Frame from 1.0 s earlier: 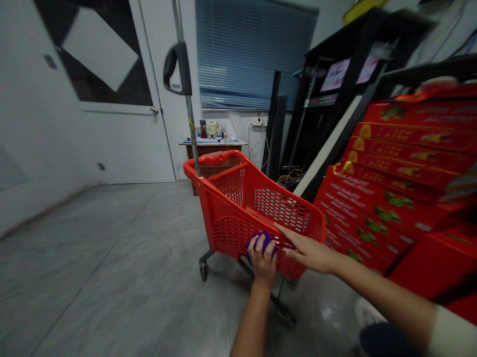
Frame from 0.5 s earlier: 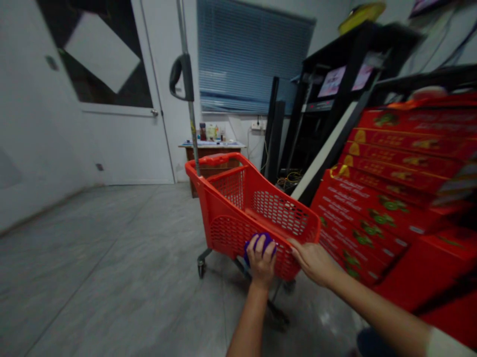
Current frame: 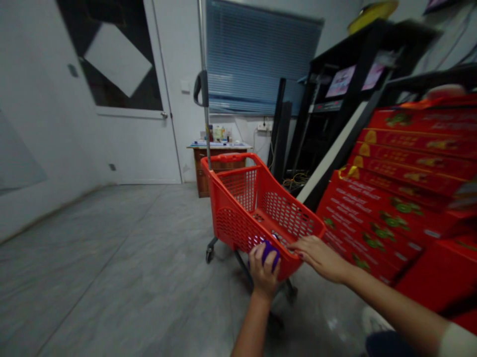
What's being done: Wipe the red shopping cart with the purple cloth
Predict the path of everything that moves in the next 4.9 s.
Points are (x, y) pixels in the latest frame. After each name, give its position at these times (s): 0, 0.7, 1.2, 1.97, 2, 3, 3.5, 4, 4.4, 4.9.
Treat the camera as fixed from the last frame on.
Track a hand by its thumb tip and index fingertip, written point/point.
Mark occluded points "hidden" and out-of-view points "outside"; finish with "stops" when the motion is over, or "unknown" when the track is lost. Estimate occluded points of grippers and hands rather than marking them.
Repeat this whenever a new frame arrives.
red shopping cart: (256, 216) (256, 213) (258, 213) (260, 211) (261, 211) (257, 208) (255, 207) (251, 207) (257, 204) (270, 203)
purple cloth: (268, 256) (246, 255) (248, 260) (249, 259) (249, 258) (250, 250) (246, 246) (239, 245) (235, 242) (237, 239)
left hand: (271, 256)/(271, 249) (250, 253)/(249, 247) (254, 259)/(253, 254) (263, 258)/(268, 252) (262, 257)/(267, 251) (255, 251)/(255, 245) (253, 248)/(250, 243) (241, 243)/(238, 239) (235, 237)/(232, 234) (244, 239)/(242, 235)
right hand: (296, 252)/(286, 248) (282, 248)/(276, 245) (271, 243)/(271, 244) (271, 238)/(268, 237) (272, 239)/(268, 237) (263, 238)/(263, 240) (259, 235)/(256, 235) (242, 231)/(244, 231) (252, 221)/(253, 221) (246, 219)/(248, 219)

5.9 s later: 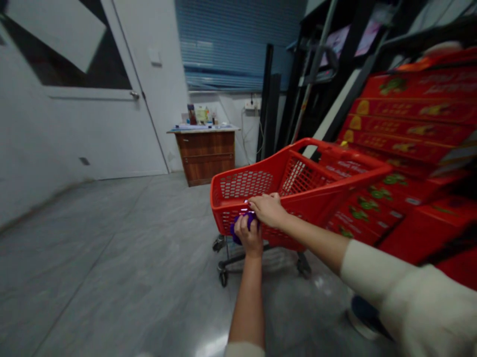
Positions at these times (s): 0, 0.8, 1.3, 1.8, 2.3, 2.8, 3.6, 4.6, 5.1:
red shopping cart: (285, 198) (288, 201) (284, 201) (289, 199) (293, 198) (294, 199) (299, 198) (305, 208) (312, 211)
purple cloth: (244, 226) (262, 224) (268, 229) (277, 226) (287, 227) (285, 237) (320, 221) (300, 232) (307, 233)
left hand: (256, 220)/(254, 216) (277, 225)/(281, 221) (284, 229)/(290, 225) (297, 231)/(303, 229) (310, 233)/(315, 232) (307, 246)/(312, 245) (348, 223)/(352, 220) (313, 200)/(307, 203) (318, 200)/(312, 203)
right hand: (250, 202)/(249, 206) (281, 197)/(282, 202) (317, 191)/(314, 190) (328, 190)/(319, 184) (333, 190)/(325, 183) (334, 191)/(325, 186) (361, 179)/(346, 181) (375, 189)/(359, 192) (377, 192)/(363, 194)

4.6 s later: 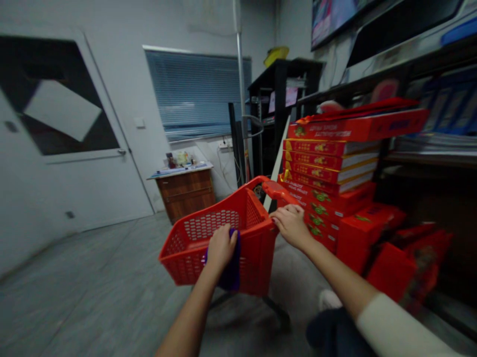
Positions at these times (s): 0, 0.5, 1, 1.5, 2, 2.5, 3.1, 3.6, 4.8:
red shopping cart: (228, 238) (230, 240) (228, 240) (226, 241) (228, 240) (230, 244) (233, 238) (233, 238) (241, 232)
purple cloth: (227, 260) (231, 259) (230, 258) (246, 253) (250, 249) (246, 250) (250, 250) (250, 253) (226, 254)
left hand: (238, 230)/(236, 233) (240, 230)/(238, 233) (239, 230)/(237, 233) (249, 225)/(247, 229) (253, 221)/(250, 224) (252, 221)/(249, 223) (255, 220)/(254, 222) (258, 223)/(256, 226) (241, 223)/(238, 226)
right hand: (274, 216)/(269, 218) (274, 218)/(270, 220) (274, 217)/(269, 220) (269, 221)/(266, 222) (285, 213)/(277, 213) (277, 225)/(269, 218) (281, 218)/(275, 206) (279, 221)/(273, 209) (270, 209)/(265, 200)

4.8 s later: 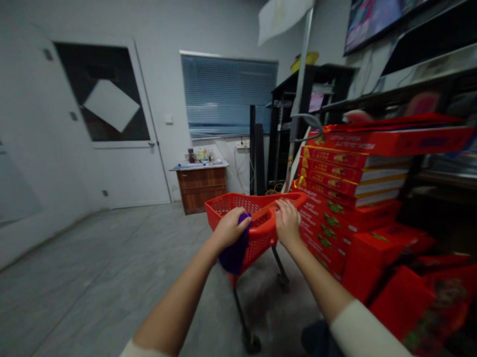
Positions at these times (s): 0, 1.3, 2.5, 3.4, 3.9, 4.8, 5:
purple cloth: (235, 244) (221, 241) (234, 234) (240, 229) (244, 228) (241, 228) (231, 225)
left hand: (251, 219)/(248, 222) (235, 215)/(232, 216) (244, 210)/(240, 209) (252, 208)/(248, 205) (257, 210)/(254, 206) (253, 212)/(250, 202) (241, 207)/(240, 201)
right hand: (280, 211)/(276, 201) (276, 208)/(273, 202) (267, 212)/(264, 206) (271, 218)/(266, 212) (269, 218)/(264, 213) (271, 216)/(266, 215) (269, 218)/(266, 217)

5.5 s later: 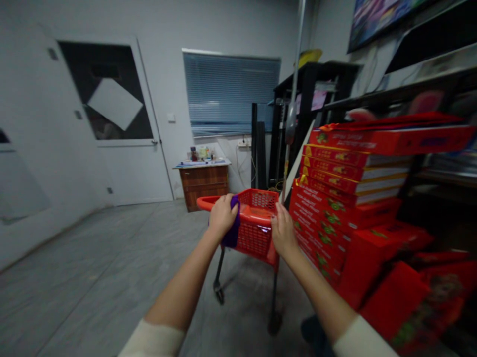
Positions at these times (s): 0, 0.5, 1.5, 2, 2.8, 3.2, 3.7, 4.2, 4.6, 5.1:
red shopping cart: (247, 225) (245, 227) (250, 227) (246, 227) (245, 227) (246, 226) (246, 229) (248, 229) (248, 234) (245, 234)
purple cloth: (231, 221) (232, 222) (232, 222) (216, 229) (200, 231) (201, 230) (194, 219) (188, 203) (186, 207) (189, 232)
left hand: (237, 203)/(236, 197) (241, 205)/(239, 197) (242, 206)/(241, 199) (223, 210)/(222, 201) (206, 209)/(202, 204) (216, 228)/(222, 217) (215, 216)/(222, 203) (212, 208)/(220, 200) (208, 213)/(217, 204) (217, 224)/(221, 218)
right hand: (276, 216)/(275, 203) (267, 217)/(264, 205) (262, 220)/(267, 209) (245, 226)/(248, 217) (225, 227)/(229, 217) (227, 233)/(232, 220) (226, 237)/(230, 223) (230, 239)/(232, 226) (232, 242)/(232, 226) (231, 245)/(230, 224)

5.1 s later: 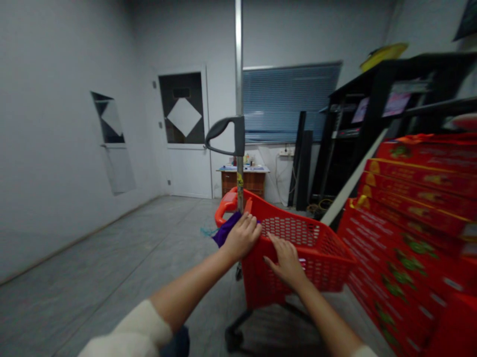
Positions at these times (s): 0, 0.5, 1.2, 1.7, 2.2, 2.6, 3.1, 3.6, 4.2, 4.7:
red shopping cart: (283, 248) (281, 245) (278, 244) (273, 244) (270, 243) (269, 242) (267, 242) (264, 240) (263, 238) (263, 235)
purple cloth: (230, 230) (244, 240) (237, 243) (239, 245) (250, 252) (252, 253) (257, 260) (267, 268) (274, 274) (267, 266)
left hand: (256, 229)/(260, 224) (268, 238)/(269, 236) (259, 233)/(256, 228) (260, 236)/(256, 230) (268, 242)/(266, 235) (271, 245)/(269, 236) (276, 249)/(274, 241) (279, 253)/(278, 245) (288, 262)/(288, 252) (281, 256)/(282, 249)
right hand: (266, 254)/(267, 233) (276, 256)/(276, 234) (285, 261)/(285, 242) (293, 255)/(290, 249) (289, 256)/(285, 248) (295, 261)/(289, 250) (306, 274)/(299, 258) (298, 271)/(292, 258) (302, 276)/(291, 265) (300, 273)/(292, 263)

